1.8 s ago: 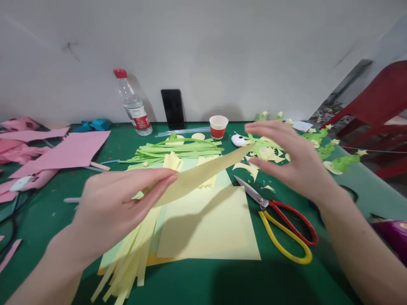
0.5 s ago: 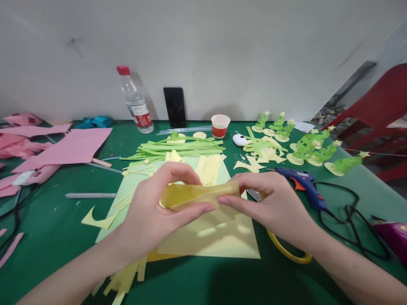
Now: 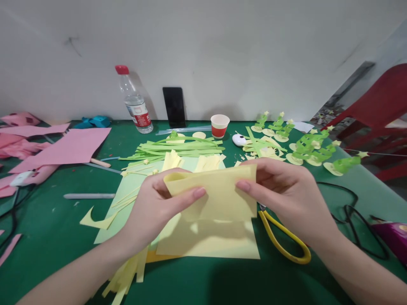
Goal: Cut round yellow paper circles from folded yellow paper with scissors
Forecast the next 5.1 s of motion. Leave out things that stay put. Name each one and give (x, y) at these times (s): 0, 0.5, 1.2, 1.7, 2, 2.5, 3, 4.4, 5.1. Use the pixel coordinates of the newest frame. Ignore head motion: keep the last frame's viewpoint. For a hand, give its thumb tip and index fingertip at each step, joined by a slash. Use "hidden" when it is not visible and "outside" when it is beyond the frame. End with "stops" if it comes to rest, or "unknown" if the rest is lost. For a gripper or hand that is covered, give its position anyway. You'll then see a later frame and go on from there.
folded yellow paper sheet: (218, 195) (213, 197) (211, 199) (209, 207) (209, 209) (221, 200) (222, 227) (222, 247) (259, 208)
left hand: (205, 190)/(199, 189) (203, 195)/(192, 197) (201, 187)/(188, 196) (206, 197)/(187, 204) (208, 202)/(192, 201) (199, 181)/(196, 189) (208, 204)/(197, 212) (216, 214)/(204, 235) unknown
right hand: (234, 185)/(232, 184) (238, 191)/(236, 208) (237, 190)/(233, 203) (233, 198)/(235, 214) (230, 201)/(235, 220) (248, 199)/(251, 206) (233, 213)/(235, 217) (223, 204)/(222, 222) (268, 169)/(268, 184)

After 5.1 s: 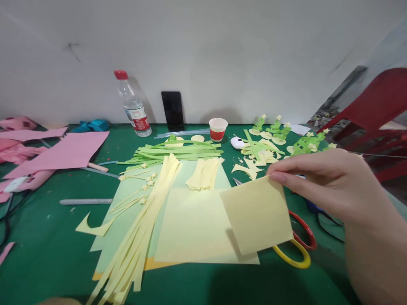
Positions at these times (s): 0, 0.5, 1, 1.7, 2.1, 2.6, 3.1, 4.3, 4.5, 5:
folded yellow paper sheet: (258, 213) (228, 234) (229, 209) (227, 215) (225, 222) (225, 217) (225, 230) (220, 243) (214, 245) (211, 236)
right hand: (266, 175)/(266, 189) (241, 218)/(234, 233) (258, 202)/(253, 221) (228, 198)/(226, 207) (249, 184)/(248, 194) (228, 199)/(227, 213) (224, 197)/(222, 210) (223, 213)/(224, 230) (216, 213)/(221, 229) (215, 215)/(220, 230)

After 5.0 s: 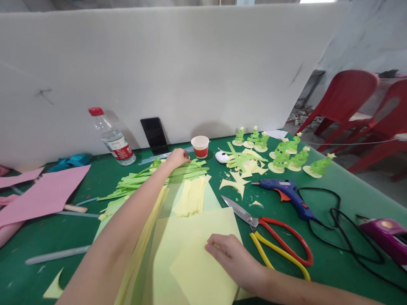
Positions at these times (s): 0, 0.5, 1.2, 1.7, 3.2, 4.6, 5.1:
folded yellow paper sheet: (202, 273) (203, 276) (206, 265) (210, 267) (213, 271) (232, 268) (237, 269)
yellow paper circle template: (186, 156) (181, 146) (179, 251) (188, 241) (191, 245) (224, 252) (230, 256)
left hand: (191, 156)/(190, 154) (180, 143)/(178, 141) (187, 226)/(178, 226) (196, 247)/(187, 280) (200, 261)/(199, 283) unknown
right hand: (205, 246)/(212, 263) (203, 247)/(211, 263) (210, 239)/(211, 239) (211, 240)/(216, 241) (215, 248)/(216, 252) (233, 234)/(240, 238) (237, 234)/(245, 239)

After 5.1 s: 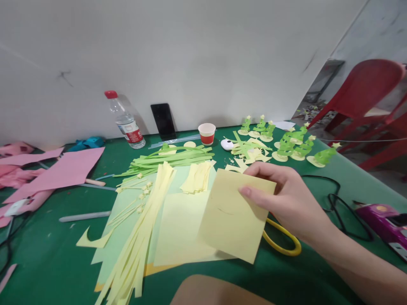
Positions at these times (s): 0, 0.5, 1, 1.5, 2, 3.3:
folded yellow paper sheet: (237, 215) (249, 242) (235, 233) (214, 154) (212, 162) (192, 174)
yellow paper circle template: (232, 195) (220, 186) (209, 178) (197, 169) (207, 196) (186, 158)
right hand: (237, 191)/(244, 195) (235, 220)/(239, 221) (224, 234)/(224, 231) (217, 201)/(209, 176) (206, 196)/(198, 180) (261, 214)/(257, 196)

